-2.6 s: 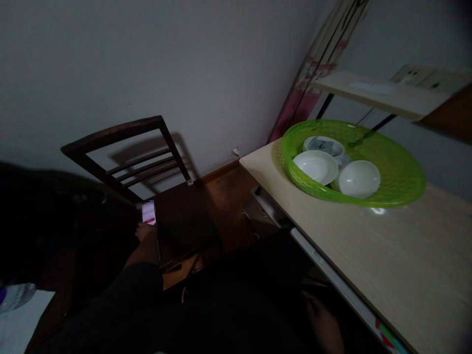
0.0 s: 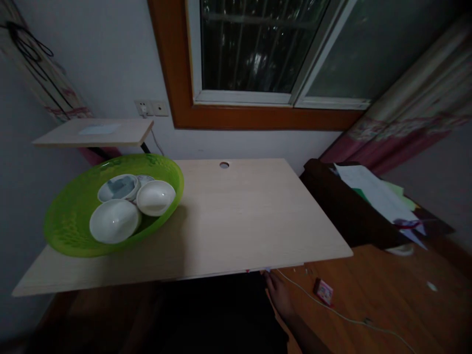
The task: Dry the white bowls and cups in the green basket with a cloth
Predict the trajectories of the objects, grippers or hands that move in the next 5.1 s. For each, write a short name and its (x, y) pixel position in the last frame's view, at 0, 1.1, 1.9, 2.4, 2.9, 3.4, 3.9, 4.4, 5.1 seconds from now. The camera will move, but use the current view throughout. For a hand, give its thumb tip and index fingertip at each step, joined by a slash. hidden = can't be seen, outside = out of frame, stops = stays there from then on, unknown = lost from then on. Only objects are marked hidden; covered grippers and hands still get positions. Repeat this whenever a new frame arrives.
green plastic basket: (115, 205) (115, 205) (115, 205) (115, 205) (115, 205) (115, 205) (115, 205) (115, 206) (191, 188)
small grey-blue cloth: (121, 186) (121, 186) (121, 186) (121, 186) (121, 186) (121, 186) (121, 186) (128, 186) (197, 172)
right hand: (263, 272)/(261, 277) (222, 229)/(220, 233) (218, 235)/(215, 210) (218, 235)/(215, 211) (218, 236)/(214, 211) (220, 227)/(216, 211) (230, 212)/(224, 206) (231, 209)/(226, 205) (249, 195)/(247, 192)

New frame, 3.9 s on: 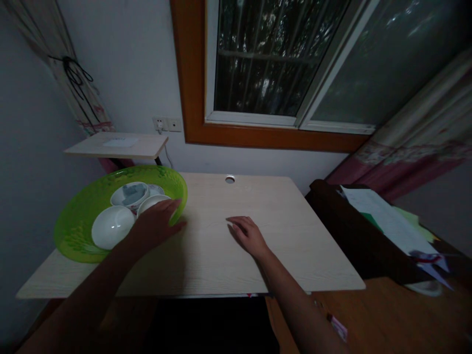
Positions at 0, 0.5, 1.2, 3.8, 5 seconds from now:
green plastic basket: (121, 212) (125, 213) (198, 201) (203, 204) (203, 204)
small grey-blue cloth: (133, 194) (137, 193) (203, 184) (236, 190) (229, 217)
left hand: (184, 222)/(182, 203) (177, 226)/(184, 207) (225, 243)/(238, 221) (161, 194)/(161, 187) (161, 195)/(161, 187)
right hand: (233, 226)/(228, 220) (235, 223)/(230, 219) (254, 210)/(251, 207) (236, 200)/(238, 200) (226, 212)/(242, 222)

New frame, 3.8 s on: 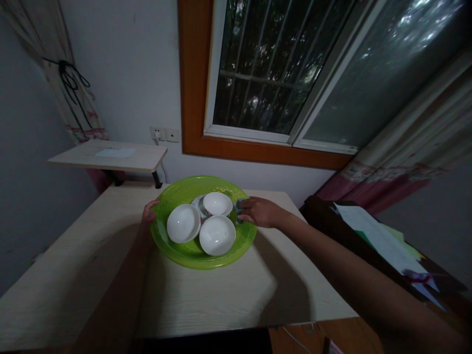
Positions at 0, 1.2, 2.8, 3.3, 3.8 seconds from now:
small grey-blue cloth: (240, 209) (236, 242) (238, 214) (235, 245) (240, 216)
right hand: (239, 219)/(241, 219) (232, 234)/(246, 243) (236, 223)/(242, 222) (235, 239)/(246, 249) (236, 224)/(242, 224)

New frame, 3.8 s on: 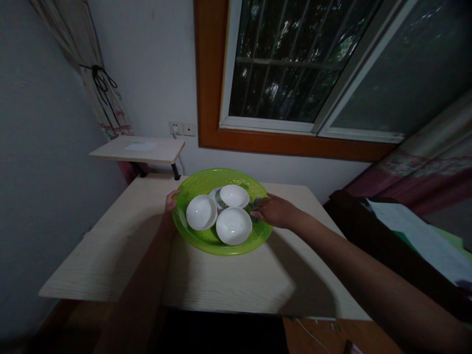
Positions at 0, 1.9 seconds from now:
left hand: (178, 200)/(179, 192) (193, 190)/(193, 184)

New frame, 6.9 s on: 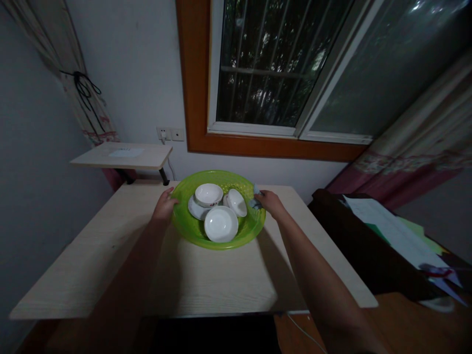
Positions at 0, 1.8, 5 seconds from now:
small grey-blue cloth: (256, 198) (270, 203) (255, 221)
left hand: (181, 204)/(174, 189) (188, 201)/(192, 190) (185, 200)/(185, 194)
right hand: (256, 195)/(255, 197) (271, 201)/(274, 202) (268, 204)/(254, 201)

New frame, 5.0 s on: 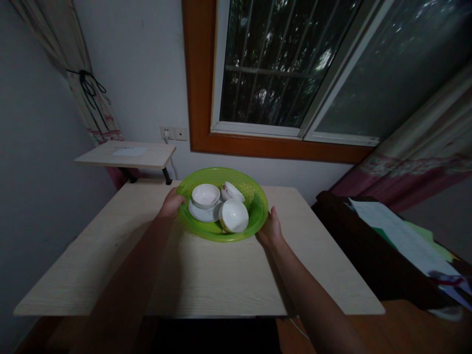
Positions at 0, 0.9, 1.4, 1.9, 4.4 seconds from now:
small grey-blue cloth: (257, 222) (258, 218) (251, 231) (251, 231) hidden
left hand: (187, 200)/(187, 193) (198, 237)/(201, 226) (226, 244)/(218, 238) (187, 195)/(181, 180) (198, 229)/(187, 216)

